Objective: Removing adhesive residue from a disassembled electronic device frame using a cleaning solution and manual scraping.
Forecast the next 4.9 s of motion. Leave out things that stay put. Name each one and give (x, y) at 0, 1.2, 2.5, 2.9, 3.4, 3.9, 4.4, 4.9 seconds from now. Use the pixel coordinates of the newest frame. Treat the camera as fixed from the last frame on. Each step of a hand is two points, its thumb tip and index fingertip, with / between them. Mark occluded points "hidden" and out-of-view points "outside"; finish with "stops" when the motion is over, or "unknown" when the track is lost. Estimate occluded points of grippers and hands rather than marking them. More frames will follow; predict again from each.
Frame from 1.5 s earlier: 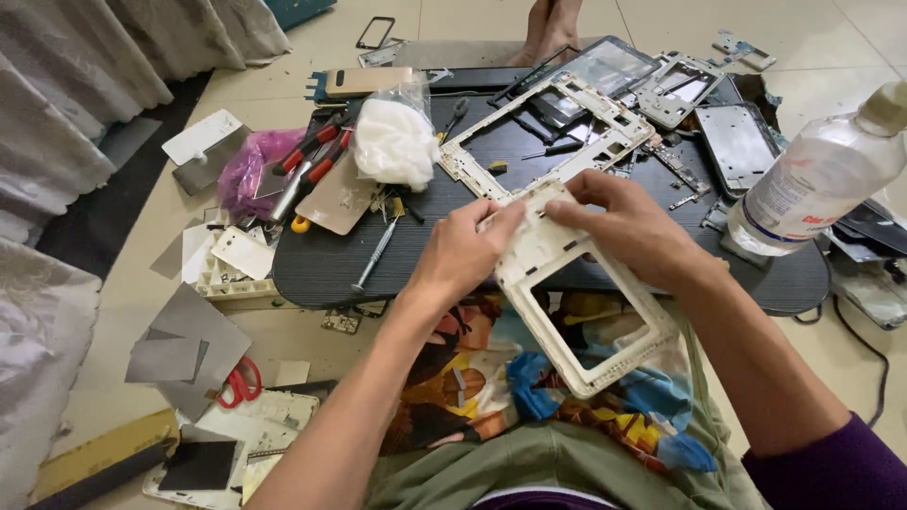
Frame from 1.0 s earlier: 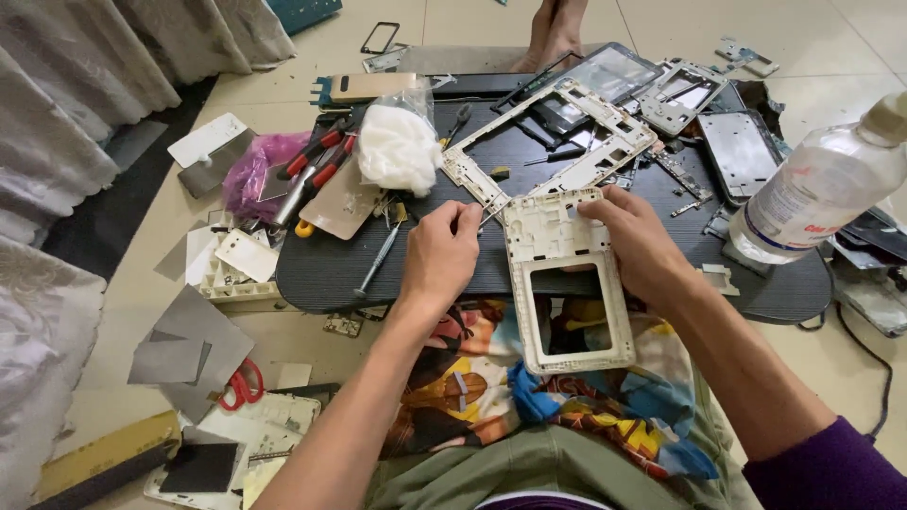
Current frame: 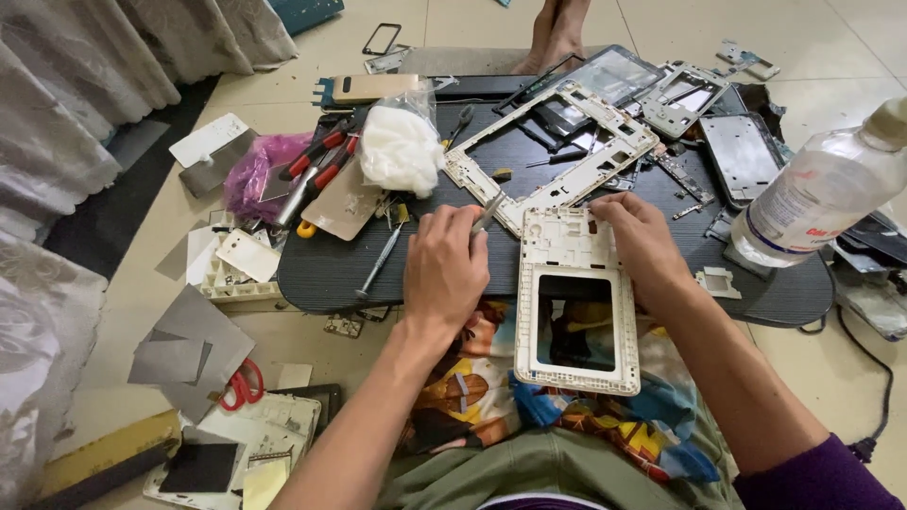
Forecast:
small white tablet frame: (574, 299) (601, 312) (566, 305) (571, 306) stops
plastic bag of cotton wool: (398, 144) (404, 138) (332, 136) (373, 132) stops
rose-gold phone back cover: (344, 205) (344, 205) (375, 180) (385, 181) (355, 198) stops
silver precision screwdriver: (380, 261) (380, 261) hidden hidden (391, 214) (392, 241) (409, 218) hidden
left hand: (480, 235)/(480, 223) (476, 191)/(468, 177) (389, 191)/(357, 168) (368, 203)/(377, 179) (396, 220)/(392, 209) (394, 246)/(391, 238) (417, 216)/(414, 208) (465, 206)/(464, 198)
right hand: (597, 207)/(587, 210) (571, 217)/(575, 246) (562, 215)/(567, 242) stops

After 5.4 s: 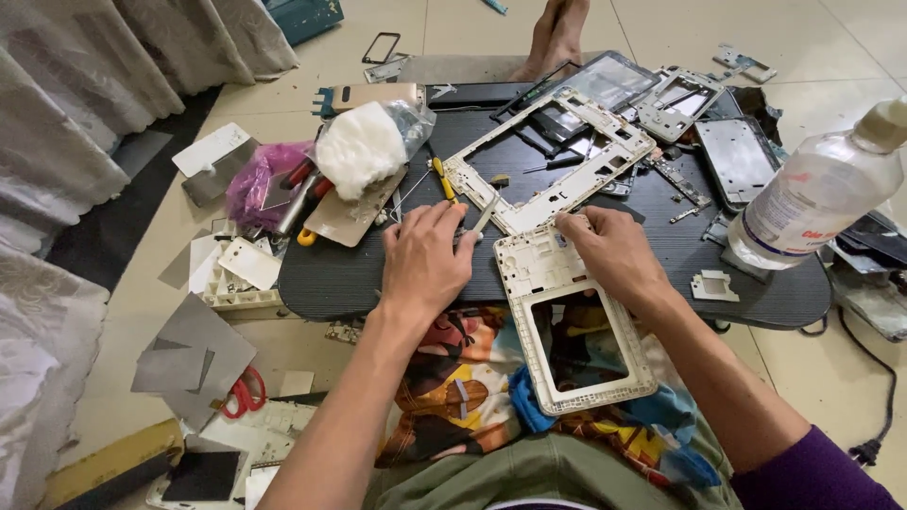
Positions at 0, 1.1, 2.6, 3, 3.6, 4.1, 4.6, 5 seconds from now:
small white tablet frame: (574, 315) (611, 328) (585, 323) stops
plastic bag of cotton wool: (366, 147) (366, 147) (387, 136) (290, 126) (372, 173) (372, 173) (382, 177) (391, 176)
flat metal pry strip: (482, 218) hidden (439, 187) stops
left hand: (470, 233)/(463, 210) (544, 223)/(532, 192) (387, 161)/(349, 137) (312, 151)/(252, 150) (391, 219)/(337, 191) (388, 216)/(331, 182) (401, 226)/(347, 189) (408, 226)/(357, 188)
right hand: (559, 224)/(561, 246) (629, 239)/(621, 262) (587, 233)/(579, 256) stops

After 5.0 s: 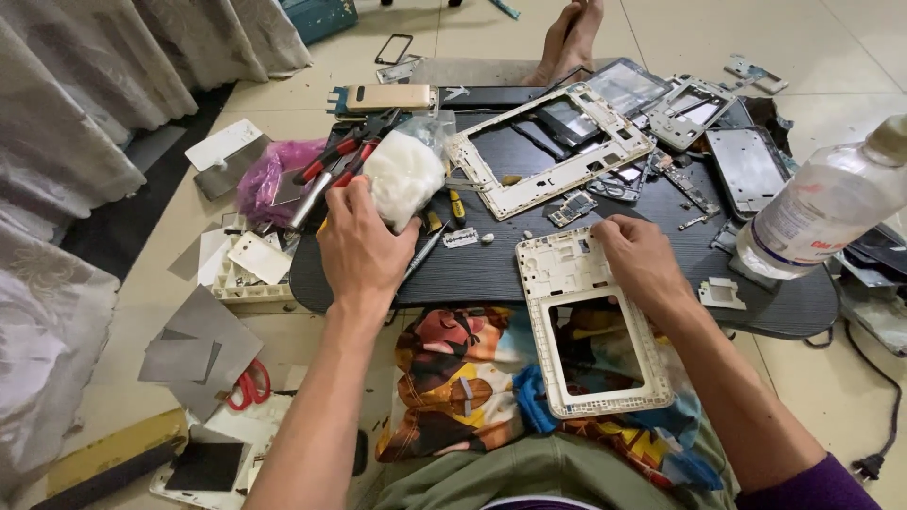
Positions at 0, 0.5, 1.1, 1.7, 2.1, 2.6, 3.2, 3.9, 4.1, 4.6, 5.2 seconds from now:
small white tablet frame: (591, 320) (588, 320) (588, 321) (589, 321) (592, 323) (593, 324) (597, 328) (610, 343) stops
plastic bag of cotton wool: (404, 173) (390, 158) (311, 141) (421, 160) (421, 152) stops
left hand: (418, 223)/(369, 184) (403, 208)/(350, 170) (337, 187)/(273, 159) (442, 203)/(383, 172) (358, 165)/(375, 176) (358, 189)/(361, 187) (344, 165)/(335, 166) (532, 257)/(533, 253) (538, 255)/(538, 251) (547, 248)/(549, 250) (552, 253)/(548, 256)
right hand: (594, 235)/(584, 255) (594, 234)/(585, 255) (594, 233)/(586, 255) (598, 234)/(589, 255) (588, 235)/(583, 257) (594, 233)/(591, 254) (579, 248)/(568, 279) (570, 258)/(565, 267) stops

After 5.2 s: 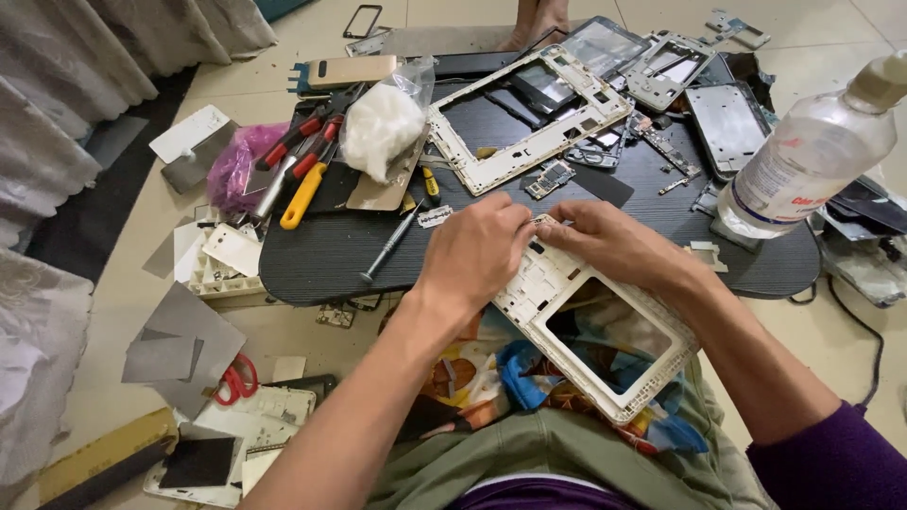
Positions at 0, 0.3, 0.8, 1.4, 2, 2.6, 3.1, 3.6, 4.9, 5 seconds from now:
small white tablet frame: (591, 317) (591, 316) (559, 308) (562, 311) (565, 316) (566, 313) (567, 316) stops
left hand: (529, 225)/(526, 228) (529, 228)/(522, 236) (539, 215)/(532, 218) (519, 216)/(524, 217) (528, 225)/(527, 237) (526, 222)/(528, 225) (514, 213)/(520, 221) (533, 231)/(525, 241) (525, 216)/(521, 220) (522, 217)/(520, 234)
right hand: (546, 231)/(545, 244) (546, 230)/(542, 246) (544, 216)/(542, 225) (548, 225)/(534, 231) (546, 227)/(539, 235) (547, 227)/(536, 230) (548, 228)/(536, 233) (547, 229)/(539, 234) stops

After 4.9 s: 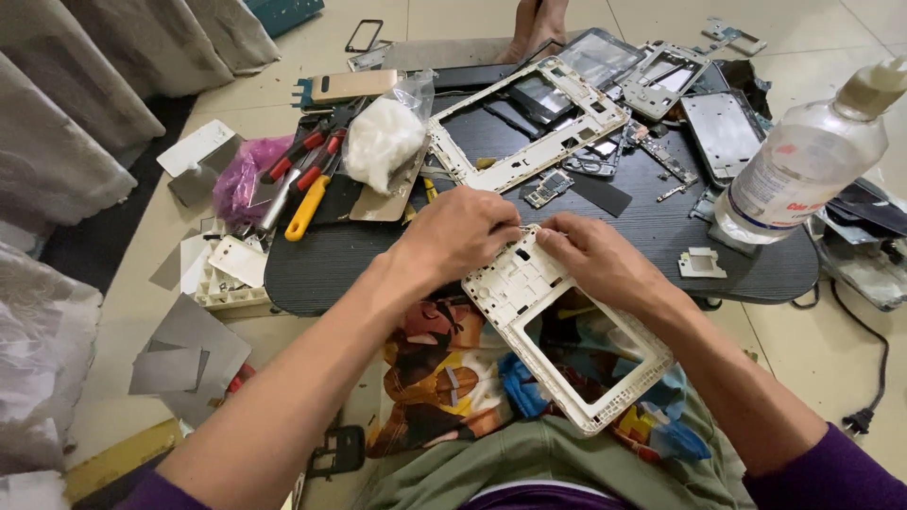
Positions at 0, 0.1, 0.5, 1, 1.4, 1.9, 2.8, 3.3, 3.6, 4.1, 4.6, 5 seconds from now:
left hand: (523, 225)/(518, 229) (519, 226)/(518, 243) (524, 238)/(520, 250) (506, 230)/(513, 230) (518, 228)/(518, 236) (510, 228)/(516, 232) (539, 242)/(519, 243) (509, 226)/(514, 228) (508, 224)/(513, 221) (511, 229)/(514, 231) (533, 241)/(518, 252) (507, 232)/(508, 233)

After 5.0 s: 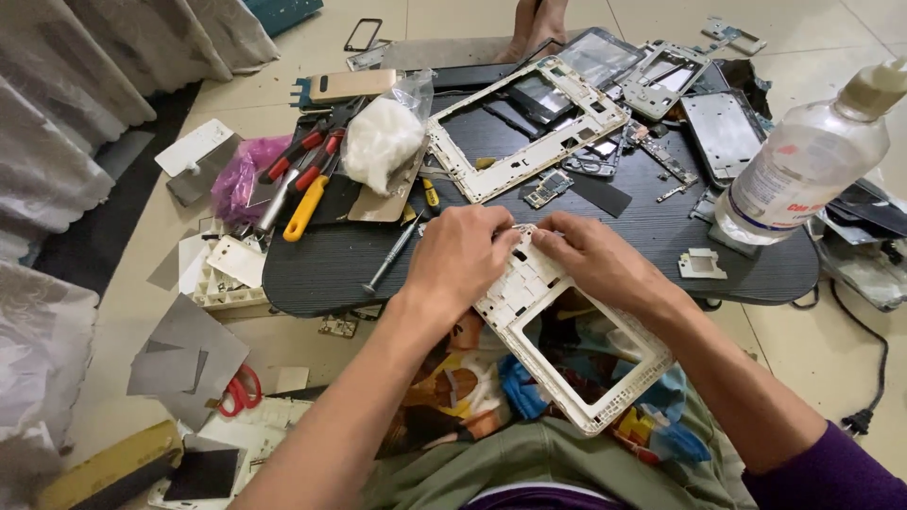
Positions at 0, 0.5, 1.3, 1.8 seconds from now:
small white tablet frame: (568, 326) (570, 328) (569, 325) (586, 310)
left hand: (507, 234)/(508, 235) (513, 236)/(509, 246) (504, 237)/(510, 238) (514, 224)/(522, 220)
right hand: (535, 244)/(531, 251) (538, 243)/(533, 251) (540, 241)/(534, 255) (536, 205)/(536, 223)

